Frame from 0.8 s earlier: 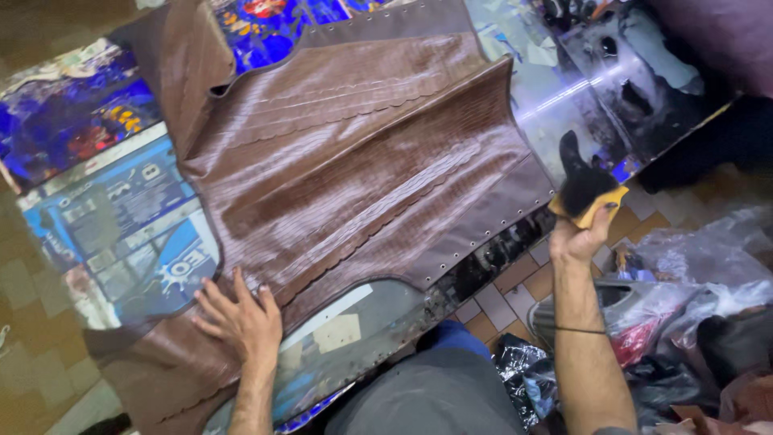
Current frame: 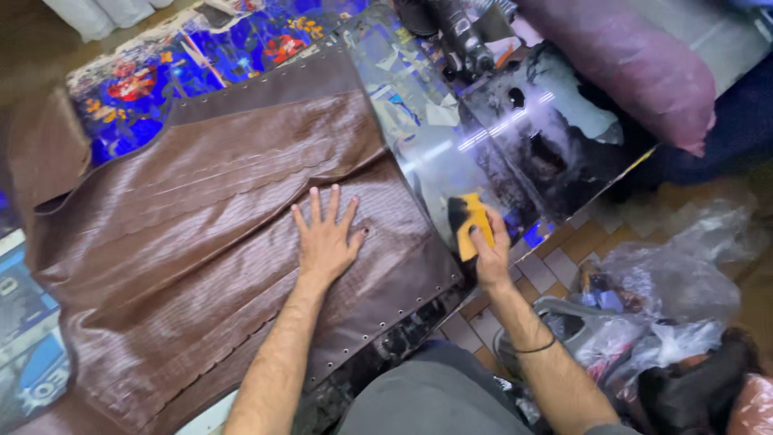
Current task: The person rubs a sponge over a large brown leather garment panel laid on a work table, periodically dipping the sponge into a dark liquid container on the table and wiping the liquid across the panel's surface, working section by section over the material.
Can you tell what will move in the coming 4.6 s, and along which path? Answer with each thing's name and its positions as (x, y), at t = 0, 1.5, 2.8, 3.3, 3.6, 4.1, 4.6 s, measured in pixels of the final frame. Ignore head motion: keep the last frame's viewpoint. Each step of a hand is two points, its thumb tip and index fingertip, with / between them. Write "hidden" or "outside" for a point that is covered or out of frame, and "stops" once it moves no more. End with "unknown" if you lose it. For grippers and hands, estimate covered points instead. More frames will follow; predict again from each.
yellow sponge with black stain: (470, 225) (542, 159) (443, 226) (440, 246) (454, 238) (445, 211) (463, 252)
left hand: (364, 234)/(355, 197) (403, 277)/(391, 238) (419, 260)/(409, 221) (409, 284)/(394, 240) (413, 287)/(391, 239) (417, 286)/(392, 238) (385, 322)/(373, 275)
right hand: (474, 226)/(481, 204) (541, 175)/(537, 161) (451, 237)/(443, 222) (451, 258)/(438, 245) (447, 259)/(439, 244) (432, 240)/(427, 225) (441, 271)/(440, 258)

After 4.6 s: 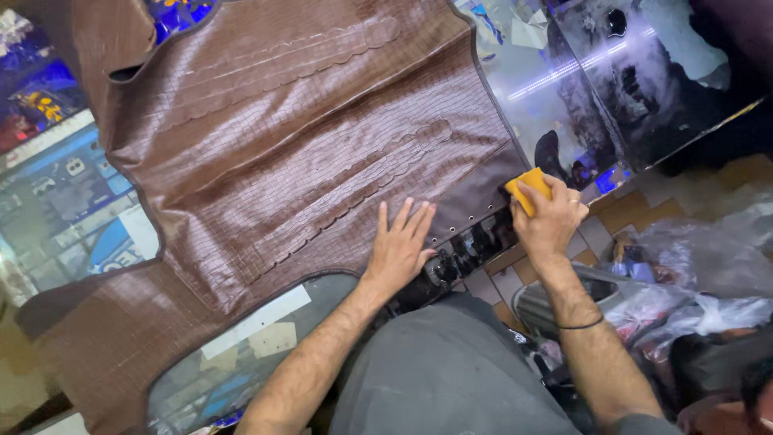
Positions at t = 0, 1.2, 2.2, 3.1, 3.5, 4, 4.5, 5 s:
yellow sponge with black stain: (528, 191) (494, 218) (471, 204) (416, 248) (402, 258) (393, 284) (442, 270) (402, 258)
left hand: (434, 254)/(430, 204) (438, 252)/(432, 207) (415, 268)/(403, 218) (375, 261)/(376, 222) (337, 242)/(333, 202) (322, 251)/(335, 208) (334, 265)/(343, 220) (336, 262)/(344, 219)
right hand: (499, 209)/(502, 195) (502, 224)/(503, 207) (458, 222)/(458, 205) (422, 258)/(414, 241) (397, 274)/(389, 257) (396, 301)/(383, 281) (425, 292)/(418, 273) (391, 281)/(380, 263)

